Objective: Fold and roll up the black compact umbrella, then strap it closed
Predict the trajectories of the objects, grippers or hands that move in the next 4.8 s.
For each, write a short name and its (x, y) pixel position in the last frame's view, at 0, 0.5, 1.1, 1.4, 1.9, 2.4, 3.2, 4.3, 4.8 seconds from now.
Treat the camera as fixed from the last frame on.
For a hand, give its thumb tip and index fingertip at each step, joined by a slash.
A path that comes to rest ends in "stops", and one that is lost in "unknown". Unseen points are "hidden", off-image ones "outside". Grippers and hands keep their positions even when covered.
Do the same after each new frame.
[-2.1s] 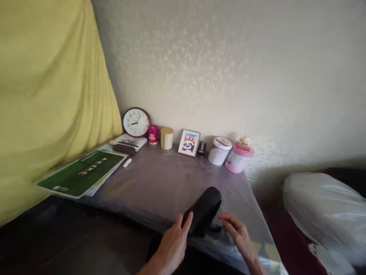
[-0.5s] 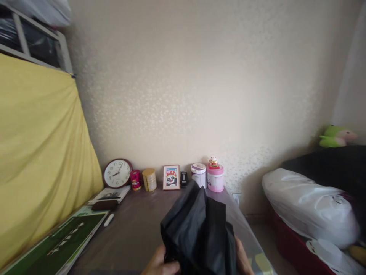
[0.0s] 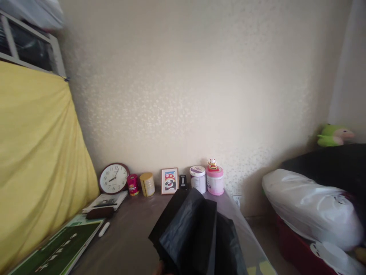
black compact umbrella: (195, 241) (195, 241) (205, 251) (201, 251) (207, 252) (208, 250) (207, 252) (211, 257) (207, 252)

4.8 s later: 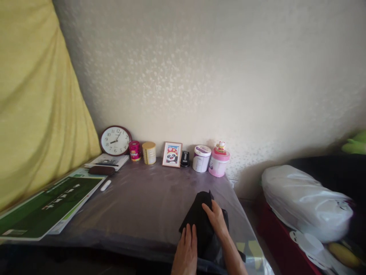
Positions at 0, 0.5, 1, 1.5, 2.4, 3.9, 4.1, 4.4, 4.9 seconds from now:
left hand: (188, 267)/(195, 227) (183, 257)/(198, 232) (187, 253)/(192, 235) (188, 256)/(195, 228) (186, 257)/(194, 225) (186, 256)/(190, 220) (185, 257)/(190, 222) (186, 259)/(191, 224) (186, 263)/(191, 224)
right hand: (203, 203)/(203, 203) (198, 204)/(199, 199) (195, 206)/(193, 207) (193, 218)/(187, 218) (225, 202)/(223, 201) (229, 216)/(226, 220) (226, 212)/(224, 216) (224, 213)/(224, 221) (206, 196)/(204, 196)

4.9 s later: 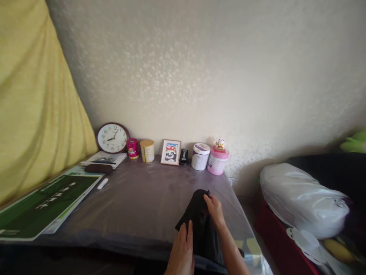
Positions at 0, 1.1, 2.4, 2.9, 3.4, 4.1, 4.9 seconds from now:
left hand: (184, 261)/(189, 223) (193, 234)/(190, 226) (186, 253)/(190, 224) (187, 253)/(188, 223) (183, 256)/(188, 220) (182, 252)/(188, 218) (184, 257)/(188, 226)
right hand: (205, 195)/(203, 194) (200, 219)/(193, 201) (191, 207)/(186, 207) (209, 191)/(206, 190) (224, 212)/(220, 217) (224, 207)/(220, 214) (198, 192)/(199, 192)

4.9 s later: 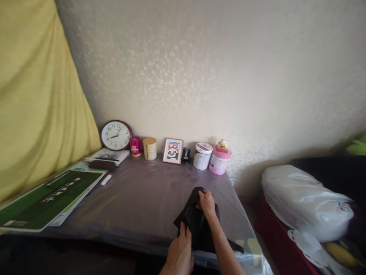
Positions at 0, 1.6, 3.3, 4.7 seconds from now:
black compact umbrella: (199, 219) (198, 218) (208, 219) (205, 220)
left hand: (185, 254)/(189, 224) (180, 238)/(192, 218) (188, 244)/(190, 214) (189, 247)/(190, 222)
right hand: (200, 191)/(200, 191) (202, 200)/(197, 195) unknown

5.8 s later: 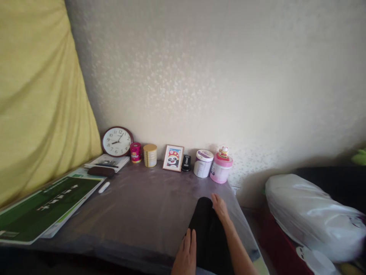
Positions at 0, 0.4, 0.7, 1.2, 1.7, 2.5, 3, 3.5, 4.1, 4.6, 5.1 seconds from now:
left hand: (186, 260)/(193, 231) (188, 273)/(192, 232) (187, 272)/(190, 231) (187, 274)/(190, 232) (188, 271)/(192, 232) (195, 257)/(198, 234) (193, 260)/(195, 230) (193, 265)/(194, 229) (187, 269)/(192, 229) (187, 267)/(193, 231) (190, 260)/(193, 237)
right hand: (213, 195)/(209, 198) (230, 224)/(227, 225) (225, 226)/(225, 225) (210, 212)/(209, 213) (198, 209)/(199, 205) (192, 222)/(188, 223) (198, 202)/(193, 205) unknown

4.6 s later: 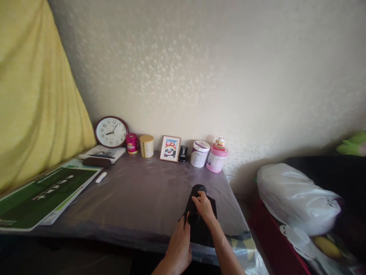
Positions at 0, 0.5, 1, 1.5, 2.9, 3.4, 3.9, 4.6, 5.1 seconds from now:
black compact umbrella: (200, 215) (199, 215) (199, 216) (198, 214) (207, 210) (198, 213) (198, 213) (202, 216) (202, 216)
left hand: (184, 245)/(190, 215) (187, 240)/(190, 220) (191, 236)/(193, 219) (185, 241)/(191, 216) (184, 220)/(185, 215) (182, 230)/(187, 220) (183, 240)/(190, 212) (186, 241)/(188, 210) unknown
right hand: (194, 197)/(195, 193) (191, 200)/(190, 205) (191, 201)/(189, 205) (194, 206)/(188, 204) unknown

